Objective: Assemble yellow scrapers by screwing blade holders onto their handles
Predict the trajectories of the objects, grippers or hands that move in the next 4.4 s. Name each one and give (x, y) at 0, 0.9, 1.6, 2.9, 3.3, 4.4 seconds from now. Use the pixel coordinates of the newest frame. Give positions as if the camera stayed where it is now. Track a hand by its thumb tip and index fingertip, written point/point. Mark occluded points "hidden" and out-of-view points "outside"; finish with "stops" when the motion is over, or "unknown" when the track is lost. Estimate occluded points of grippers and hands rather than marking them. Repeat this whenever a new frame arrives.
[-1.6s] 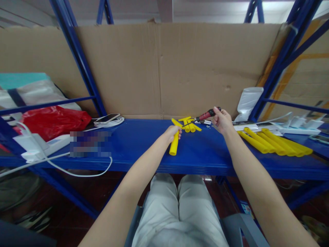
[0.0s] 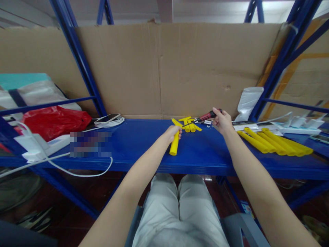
red and black screwdriver: (206, 117) (205, 116) (205, 115) (198, 124) (194, 130) (189, 135)
right hand: (212, 107)/(219, 113) (212, 106)/(214, 111) (213, 106)/(216, 112) (206, 116)/(210, 119) (199, 124)/(199, 131) (212, 129)/(209, 125)

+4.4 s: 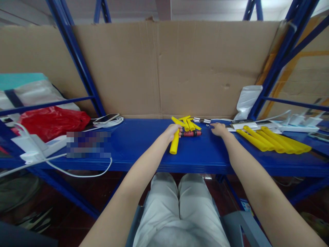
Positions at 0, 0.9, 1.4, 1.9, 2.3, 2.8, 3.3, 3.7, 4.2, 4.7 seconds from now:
left hand: (182, 128)/(181, 126) (182, 128)/(181, 126) (181, 128)/(181, 126) (181, 128)/(181, 126) (182, 126)/(183, 124) (187, 128)/(184, 117) (185, 130)/(189, 123) (187, 131)/(193, 125) (188, 132)/(193, 124) (187, 130)/(191, 122)

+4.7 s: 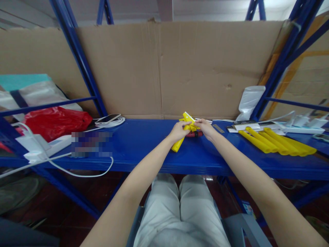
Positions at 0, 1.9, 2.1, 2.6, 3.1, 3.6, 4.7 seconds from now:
right hand: (194, 124)/(195, 122) (217, 128)/(217, 125) (215, 128)/(213, 125) (212, 127)/(210, 126) (212, 128)/(209, 128) (211, 128)/(210, 127) (196, 120)/(201, 117)

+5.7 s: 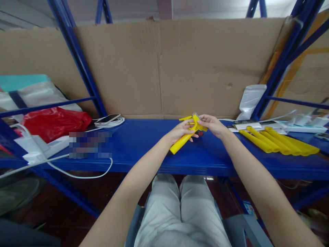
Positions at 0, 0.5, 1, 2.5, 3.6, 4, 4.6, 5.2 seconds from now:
yellow scraper with handle: (185, 137) (185, 138) (179, 132) (182, 136) (182, 136) (182, 136) (180, 136) (178, 134)
red and black screwdriver: (198, 134) (198, 134) (198, 134) (215, 113) (214, 113) (214, 112) (210, 112) (205, 113)
left hand: (194, 132)/(196, 121) (194, 131)/(194, 122) (181, 124)/(178, 117) (187, 129)/(188, 121) (188, 130)/(191, 122) (188, 129)/(191, 122) (186, 129)/(184, 120) (181, 126)/(179, 118)
right hand: (196, 122)/(196, 121) (193, 121)/(194, 121) (191, 129)/(193, 128) (233, 102)/(224, 104) (232, 102)/(227, 108) (231, 102)/(227, 108) (226, 104)/(226, 105) (219, 104)/(222, 106)

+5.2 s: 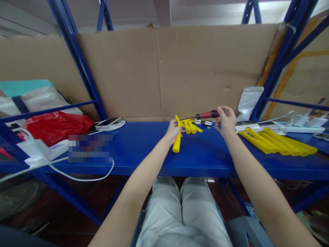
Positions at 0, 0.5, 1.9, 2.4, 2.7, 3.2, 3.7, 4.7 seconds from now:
right hand: (218, 106)/(221, 108) (216, 107)/(215, 116) (217, 108)/(216, 115) (215, 108)/(215, 114) (216, 108)/(217, 115) (218, 108)/(215, 114) (217, 107)/(217, 114) (218, 107)/(213, 112)

